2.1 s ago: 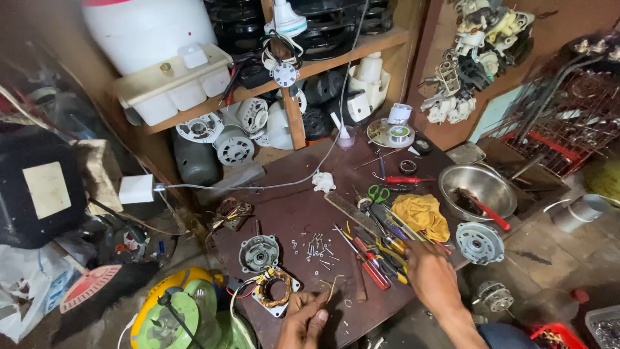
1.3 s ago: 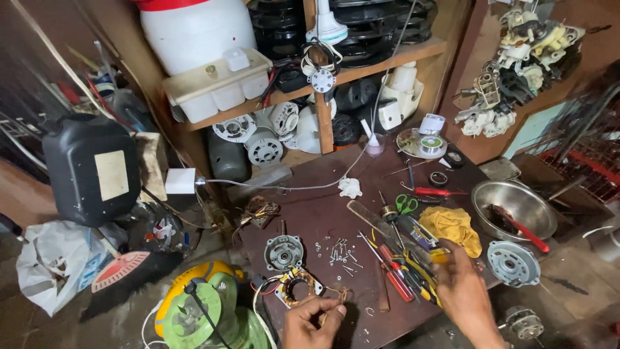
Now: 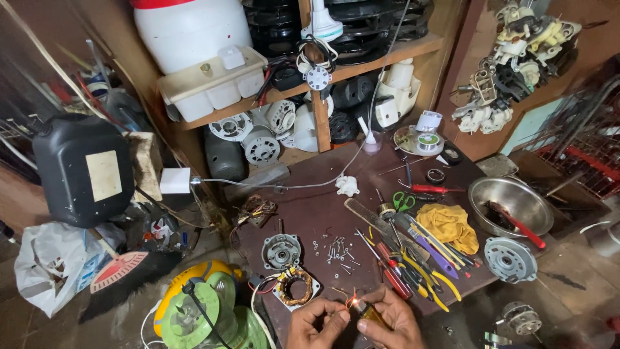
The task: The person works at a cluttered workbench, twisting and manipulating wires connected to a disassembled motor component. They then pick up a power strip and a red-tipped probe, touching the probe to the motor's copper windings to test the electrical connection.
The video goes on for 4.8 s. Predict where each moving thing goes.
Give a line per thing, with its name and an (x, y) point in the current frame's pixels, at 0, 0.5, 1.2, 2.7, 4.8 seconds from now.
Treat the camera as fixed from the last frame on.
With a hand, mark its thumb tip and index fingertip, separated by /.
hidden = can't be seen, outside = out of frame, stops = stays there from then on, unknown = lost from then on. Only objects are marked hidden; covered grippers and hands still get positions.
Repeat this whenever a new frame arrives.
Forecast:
amber cigarette lighter: (369, 313) (369, 313) (369, 314) (377, 333) (433, 318)
thin yellow lead wires: (347, 297) (347, 297) (347, 297) (356, 313) (374, 324)
left hand: (348, 312)/(348, 315) (348, 315)/(349, 320) (347, 315)/(348, 318) (364, 331)/(364, 335) unknown
right hand: (359, 322)/(364, 303) (359, 320)/(364, 301) (358, 321)/(365, 303) (364, 342)/(370, 317) (398, 330)/(404, 322)

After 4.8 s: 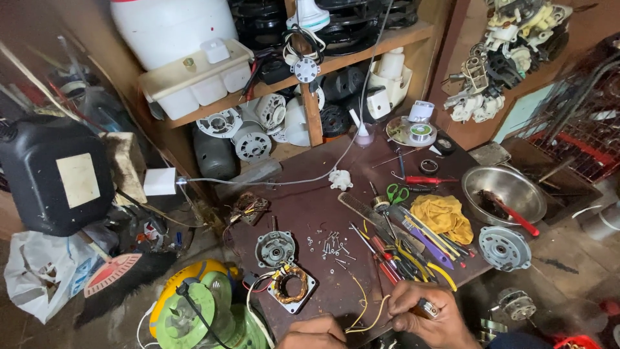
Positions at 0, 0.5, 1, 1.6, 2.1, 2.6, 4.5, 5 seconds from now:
amber cigarette lighter: (425, 309) (427, 304) (426, 291) (420, 297) (394, 310) (390, 308) (416, 243) (416, 243)
thin yellow lead wires: (366, 318) (370, 319) (374, 312) (382, 326) (361, 317) (367, 331) (339, 320) (326, 328)
white power cord: hidden hidden hidden (384, 348) (384, 348) (384, 348) hidden (344, 302)
right hand: (391, 322)/(396, 315) (395, 315)/(397, 309) (400, 294)/(395, 294) (397, 305)/(401, 313) (379, 312)/(373, 311) (369, 307)/(365, 298) unknown

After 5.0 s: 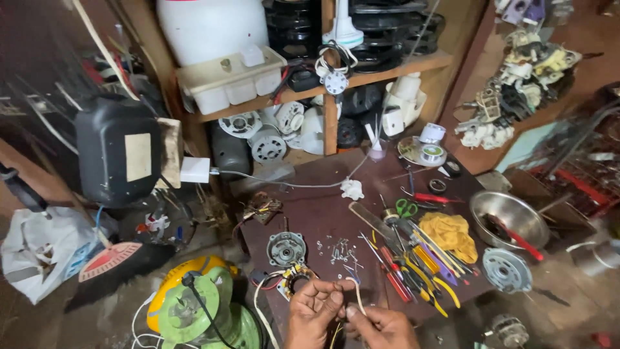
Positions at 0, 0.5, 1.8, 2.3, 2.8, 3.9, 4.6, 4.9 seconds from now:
thin yellow lead wires: (337, 329) (363, 308) (362, 313) (362, 314) (362, 313) (360, 311) (365, 318) (370, 326)
white power cord: (360, 303) (356, 318) (363, 331) (357, 334) (357, 334) (355, 332) (361, 342) (362, 344)
left hand: (341, 294)/(337, 293) (352, 303)/(348, 303) (355, 303)/(352, 304) (360, 308)/(353, 310) (358, 307)/(351, 309) (355, 306)/(347, 306) (364, 325)/(357, 323) (367, 325)/(358, 324)

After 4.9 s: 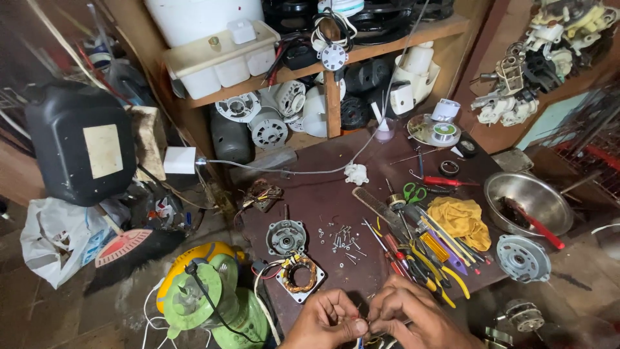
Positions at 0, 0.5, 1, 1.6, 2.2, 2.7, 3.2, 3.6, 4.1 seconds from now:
white power cord: (357, 345) (350, 342) (345, 342) (340, 342) stops
left hand: (367, 320)/(357, 319) (365, 317)/(354, 314) (368, 313)/(360, 309) (359, 307)/(336, 306) (361, 314)/(339, 320) (359, 308)/(330, 309) (355, 303)/(325, 306) (358, 307)/(329, 312) (354, 304)/(326, 307)
right hand: (370, 323)/(380, 324) (378, 312)/(383, 312) (376, 310)/(382, 310) (377, 305)/(372, 298) (371, 311)/(379, 320) (371, 311)/(368, 308) (378, 306)/(373, 293) (369, 312)/(373, 315) (370, 310)/(368, 297)

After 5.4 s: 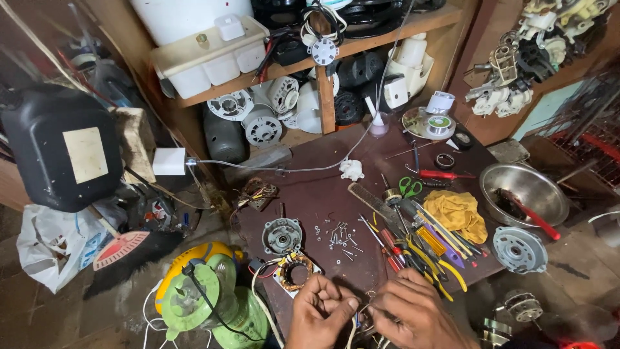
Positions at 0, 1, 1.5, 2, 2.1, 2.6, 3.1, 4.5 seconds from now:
thin yellow lead wires: (365, 315) (365, 306) (351, 297) (353, 296) (355, 296) (354, 294) stops
white power cord: (352, 334) (339, 318) (333, 318) (333, 322) (334, 323) (333, 325) (334, 330) hidden
short yellow insulating sleeve: hidden hidden hidden (363, 266) (365, 270) (358, 269) (355, 276) (368, 290)
left hand: (355, 300)/(338, 300) (345, 286)/(344, 281) (340, 281)/(342, 275) (341, 282)/(342, 278) (341, 284)/(342, 280) (338, 281)/(339, 278) (342, 285)/(344, 281) (348, 292)/(348, 289)
right hand: (370, 304)/(377, 310) (387, 213)/(375, 217) (391, 222)/(377, 230) (372, 263)/(368, 258) (371, 267)/(367, 263) (369, 269)/(366, 264) (361, 279)/(363, 275) (356, 293)/(353, 290)

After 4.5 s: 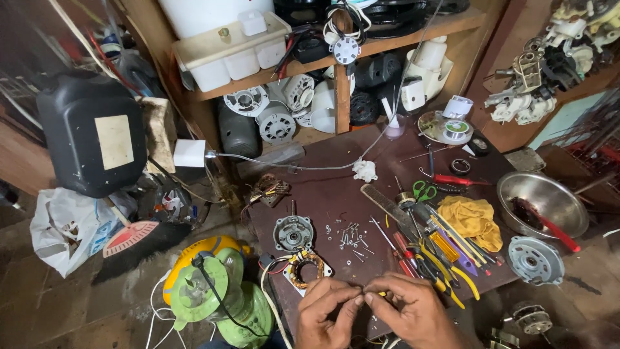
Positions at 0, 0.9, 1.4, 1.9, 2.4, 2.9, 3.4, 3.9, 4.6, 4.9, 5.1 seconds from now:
short yellow insulating sleeve: (380, 294) (371, 292) (370, 297) (369, 298) (368, 300) (367, 301) (366, 297) stops
left hand: (361, 295)/(361, 292) (360, 294)/(362, 295) (362, 298)/(364, 297) (363, 299)/(364, 299) (362, 300)/(363, 302) stops

